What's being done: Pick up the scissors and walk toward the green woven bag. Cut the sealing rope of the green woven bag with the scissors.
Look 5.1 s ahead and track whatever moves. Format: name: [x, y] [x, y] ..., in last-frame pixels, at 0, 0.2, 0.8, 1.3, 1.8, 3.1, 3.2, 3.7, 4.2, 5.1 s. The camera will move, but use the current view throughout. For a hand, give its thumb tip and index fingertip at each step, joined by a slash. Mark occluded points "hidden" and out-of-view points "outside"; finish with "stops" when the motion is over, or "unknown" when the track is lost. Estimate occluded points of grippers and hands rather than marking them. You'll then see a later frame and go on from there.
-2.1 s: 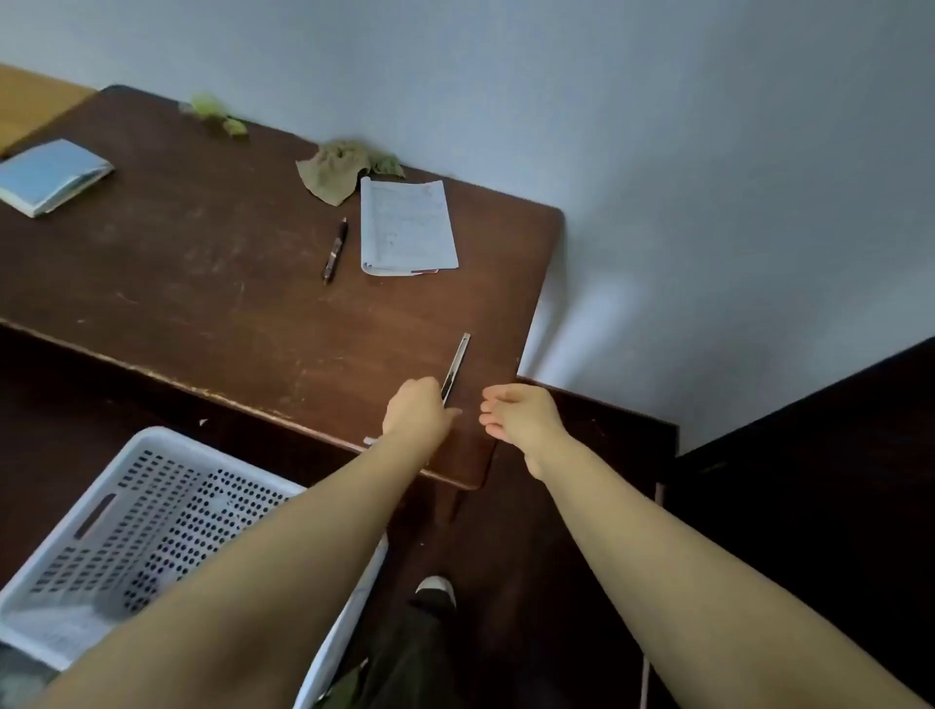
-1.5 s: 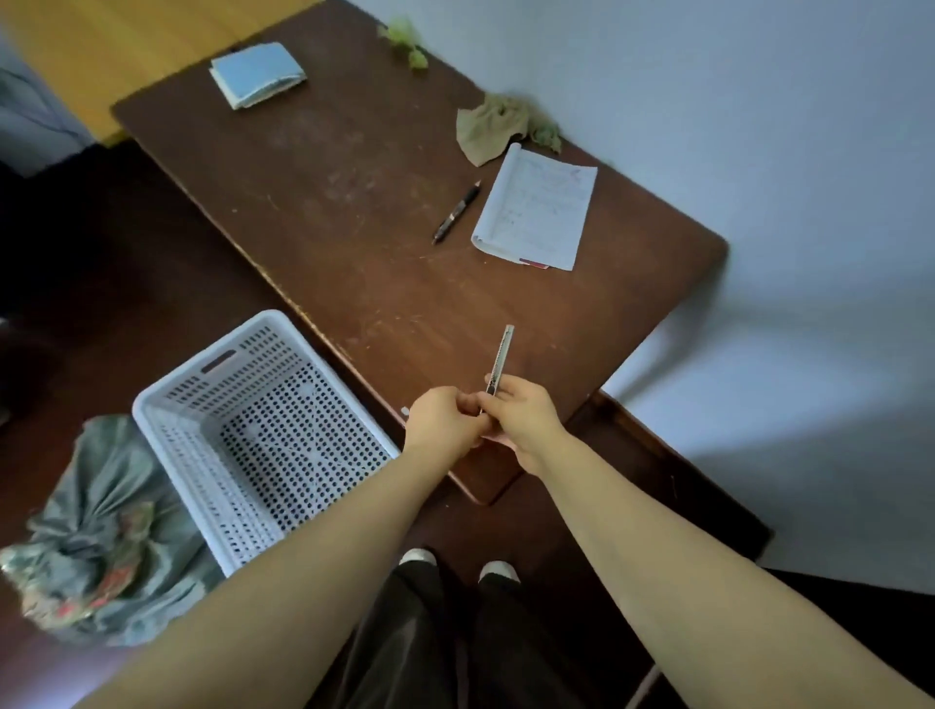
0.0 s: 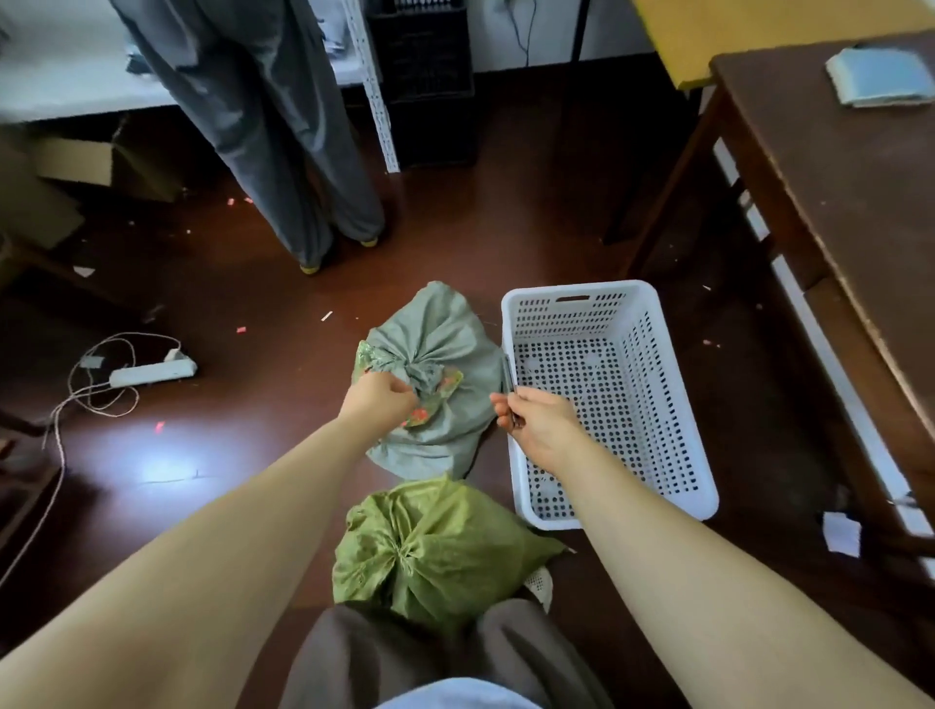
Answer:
silver utility knife: [511, 398] [501, 374] [415, 428] [379, 587] [419, 561] [445, 520] [448, 516] [432, 509] [432, 532] [441, 548]
olive green woven bag: [435, 550] [435, 550] [435, 550] [435, 550] [437, 551] [441, 525] [443, 525] [437, 525] [427, 536] [436, 538]
left hand: [403, 401]/[411, 406] [414, 359]/[418, 365] [388, 380]/[374, 387] [353, 529]/[364, 519] [382, 567]/[415, 528] [419, 503]/[452, 499] [419, 500]/[455, 498] [425, 505]/[429, 496] [419, 519]/[409, 524] [428, 527]/[441, 522]
right hand: [511, 408]/[506, 402] [500, 386]/[491, 378] [412, 435]/[404, 427] [378, 583]/[372, 577] [414, 564]/[406, 560] [439, 518]/[439, 516] [441, 516]/[444, 514] [436, 510]/[416, 510] [417, 513]/[434, 524] [433, 531]/[435, 535]

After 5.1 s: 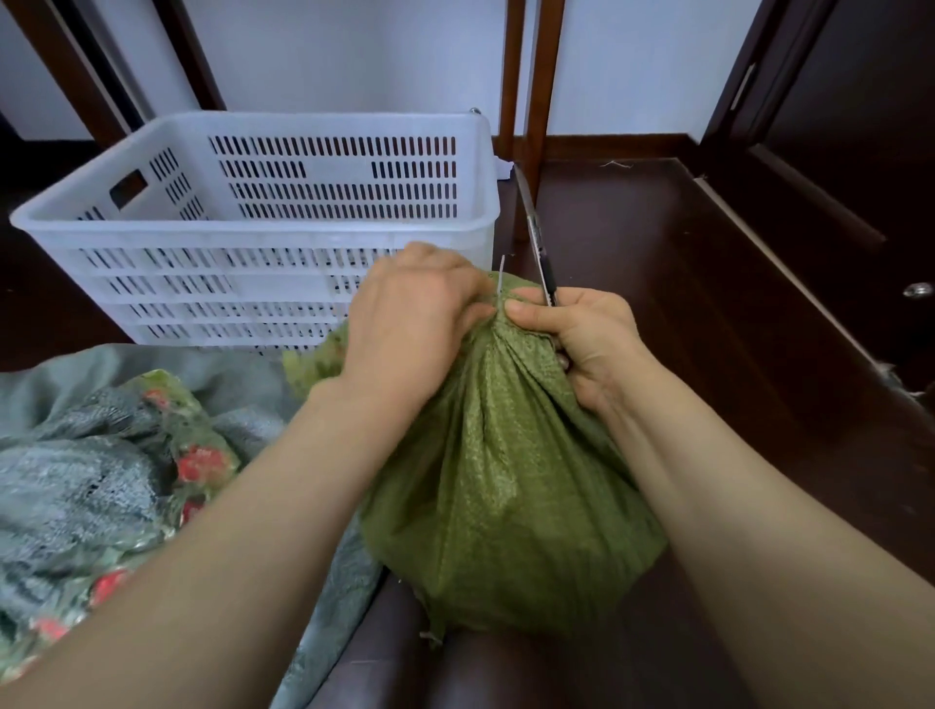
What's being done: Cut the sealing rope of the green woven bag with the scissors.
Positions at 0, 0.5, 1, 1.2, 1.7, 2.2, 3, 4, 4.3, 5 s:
silver utility knife: [544, 266] [550, 264] [574, 265] [592, 278] [492, 263] [491, 318] [496, 335] stops
olive green woven bag: [504, 460] [514, 467] [524, 470] [531, 466] [513, 465] [510, 458] [505, 452] stops
left hand: [494, 308]/[482, 286] [529, 326]/[489, 270] [537, 332]/[505, 288] [560, 321]/[506, 270] [505, 324]/[459, 283] [482, 353]/[482, 320] [485, 342]/[446, 316] [478, 334]/[432, 323] [474, 334]/[428, 326] [479, 336]/[434, 333]
right hand: [501, 316]/[512, 302] [512, 308]/[514, 302] [519, 297]/[539, 301] [530, 289]/[534, 294] [506, 254]/[489, 279] [495, 334]/[488, 357] [503, 349]/[512, 360] [514, 361]/[519, 363] [504, 363]/[510, 365] [505, 352]/[508, 360]

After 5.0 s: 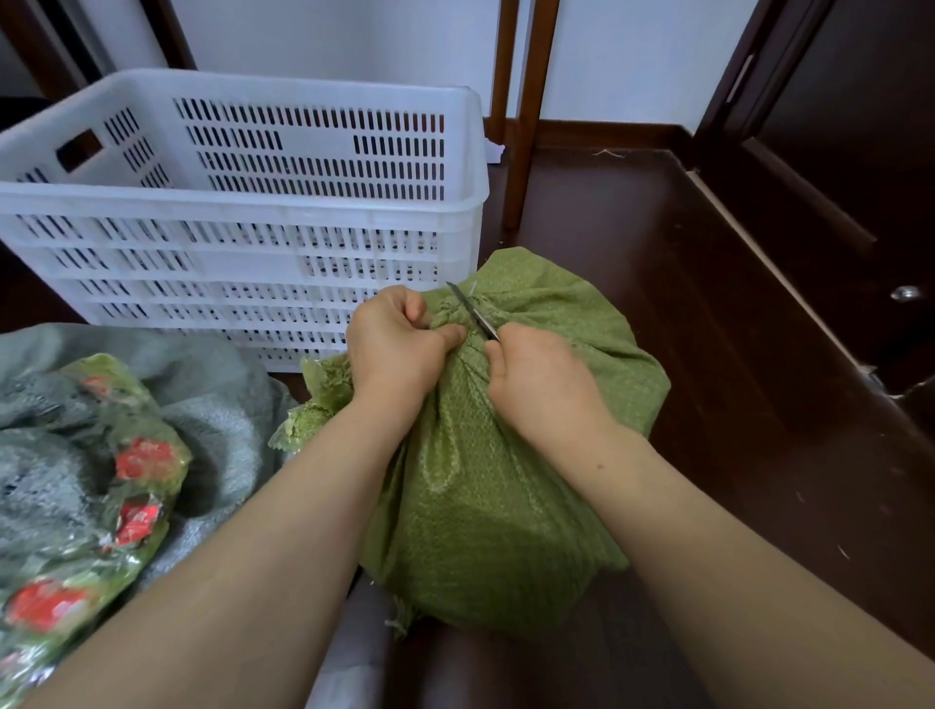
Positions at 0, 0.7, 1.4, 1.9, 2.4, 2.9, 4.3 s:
silver utility knife: [484, 323] [483, 331] [515, 295] [552, 293] [556, 288] [579, 303] [494, 328]
olive green woven bag: [492, 450] [490, 448] [497, 459] [494, 467] [511, 473] [517, 477] [505, 462]
left hand: [462, 327]/[412, 323] [449, 324]/[408, 328] [480, 343]/[471, 301] [471, 310]/[474, 305] [512, 341]/[483, 300] [545, 334]/[518, 300] [485, 356]/[485, 338]
right hand: [490, 346]/[493, 354] [487, 351]/[494, 363] [471, 317]/[497, 326] [502, 318]/[513, 311] [508, 312]/[532, 324] [518, 315]/[526, 312] [502, 331]/[513, 358]

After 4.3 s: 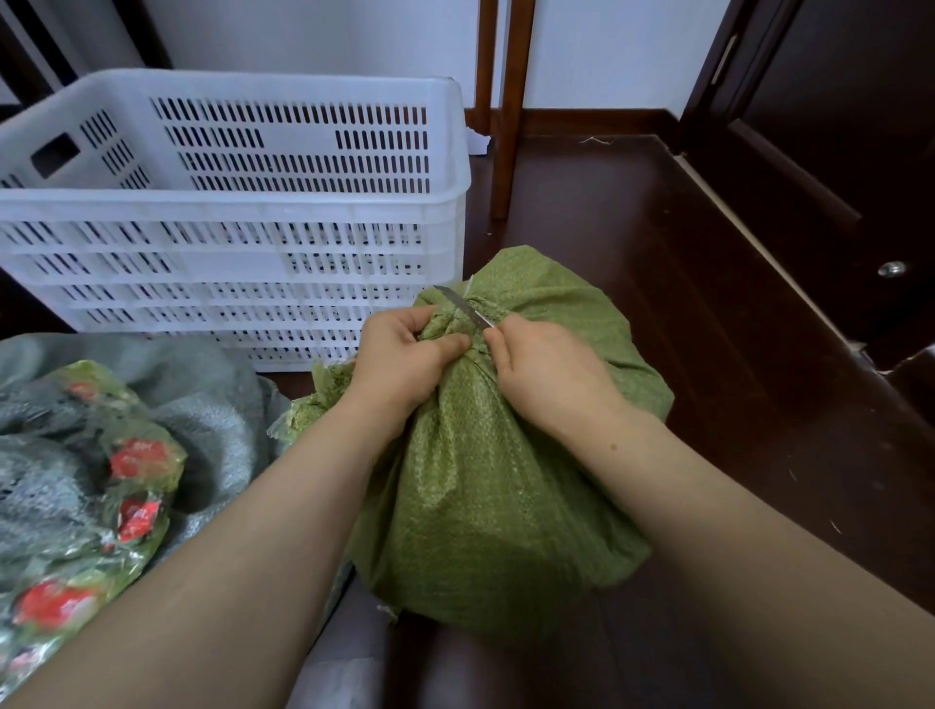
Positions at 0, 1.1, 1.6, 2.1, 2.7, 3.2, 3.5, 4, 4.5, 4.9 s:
silver utility knife: [478, 317] [471, 315] [470, 318] [461, 326] [465, 316] [502, 279] [523, 281] [555, 228] [557, 226] [582, 196]
thin white sealing tie: [467, 289] [467, 289] [467, 289] [467, 289] [467, 289] [467, 289] [467, 289] [467, 289] [516, 271] [510, 212]
left hand: [471, 346]/[470, 327] [464, 333]/[405, 325] [456, 332]/[408, 324] [446, 327]/[402, 327] [462, 333]/[417, 328] [467, 340]/[459, 297] [452, 309]/[463, 299] [485, 345]/[471, 299] [482, 353]/[482, 261] [430, 302]/[421, 272]
right hand: [485, 320]/[498, 346] [484, 329]/[484, 345] [481, 332]/[483, 357] [472, 337]/[477, 367] [469, 321]/[475, 346] [467, 299]/[482, 314] [485, 302]/[493, 301] [512, 255]/[516, 277] [518, 245]/[523, 259] [529, 191]/[527, 210]

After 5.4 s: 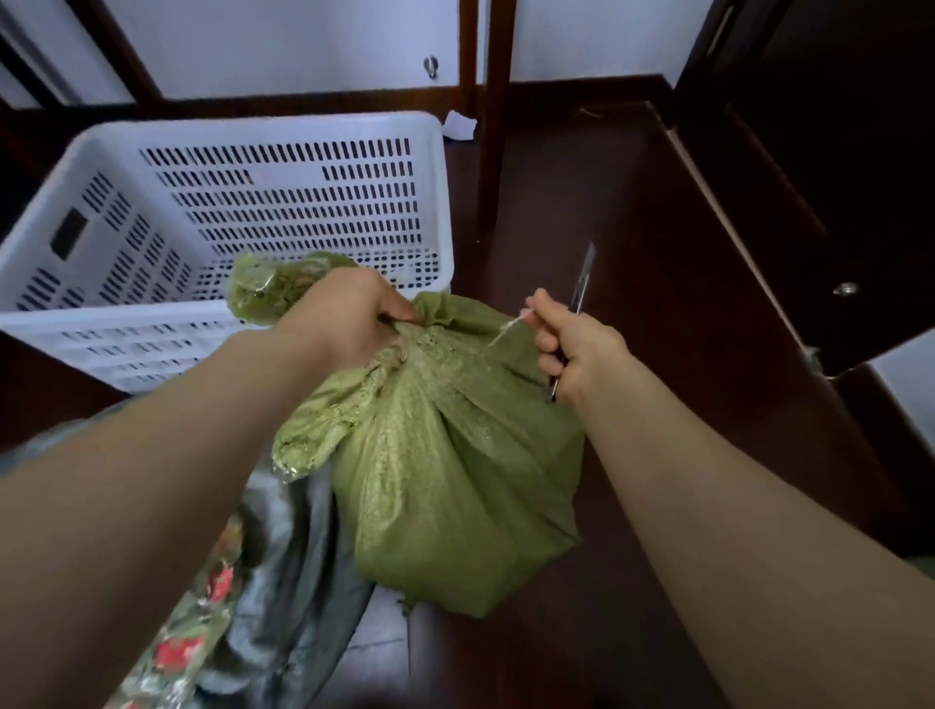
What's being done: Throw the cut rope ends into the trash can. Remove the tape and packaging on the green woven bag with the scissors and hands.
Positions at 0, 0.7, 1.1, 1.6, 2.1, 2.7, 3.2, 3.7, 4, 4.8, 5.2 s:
silver utility knife: [576, 304] outside hidden outside outside hidden [503, 321] [342, 333] [329, 386] [408, 284] [543, 347]
olive green woven bag: [450, 446] [466, 471] [466, 471] [466, 471] [466, 471] [466, 471] [466, 471] [466, 471] [465, 488] [453, 473] [496, 493]
left hand: [399, 331]/[417, 302] outside unknown
right hand: [525, 300]/[525, 311] outside unknown

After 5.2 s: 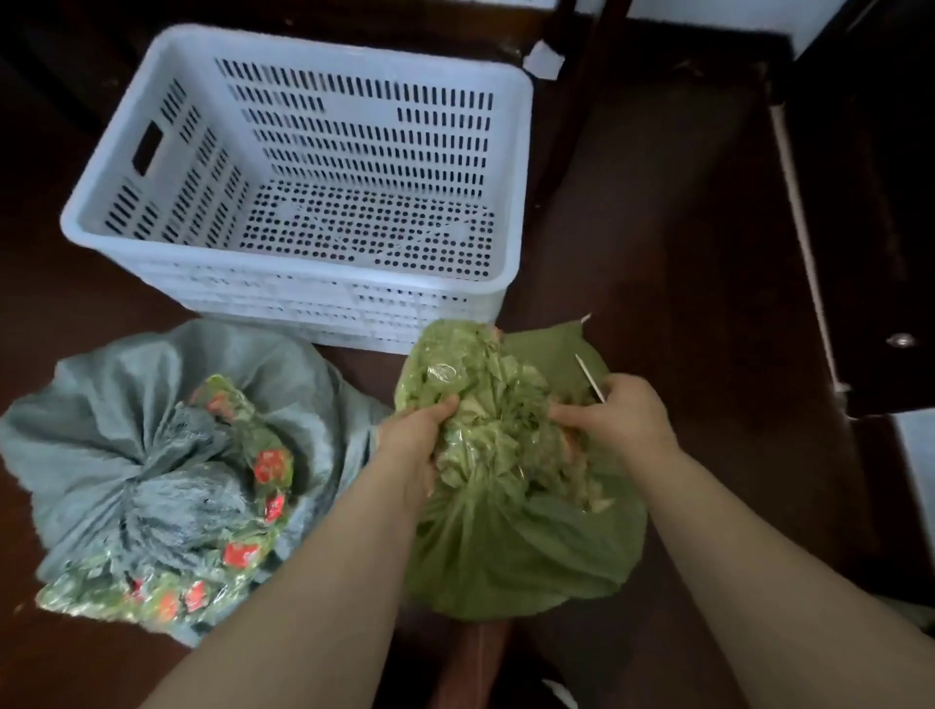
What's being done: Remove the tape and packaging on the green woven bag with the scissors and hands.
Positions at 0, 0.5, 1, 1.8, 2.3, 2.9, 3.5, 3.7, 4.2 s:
silver utility knife: [595, 386] [515, 314] [514, 320] [515, 334] [507, 336] [495, 334] [445, 320] [416, 339] [403, 348]
olive green woven bag: [514, 475] [477, 414] [476, 415] [482, 430] [482, 432] [476, 427] [475, 422] [466, 425] [460, 423]
left hand: [467, 400]/[449, 406] [440, 317]/[422, 292] [410, 376]/[381, 290] [443, 370]/[427, 324] [443, 353]/[450, 332] [429, 361]/[416, 299] [401, 328]/[393, 311] [381, 312]/[370, 318] [342, 291]/[358, 325]
right hand: [549, 411]/[567, 401] [500, 322]/[511, 295] [475, 331]/[490, 341] [465, 339]/[489, 360] [464, 346]/[475, 345] [444, 341]/[456, 349] [444, 330]/[425, 345] [418, 350]/[410, 372] [414, 355]/[419, 367]

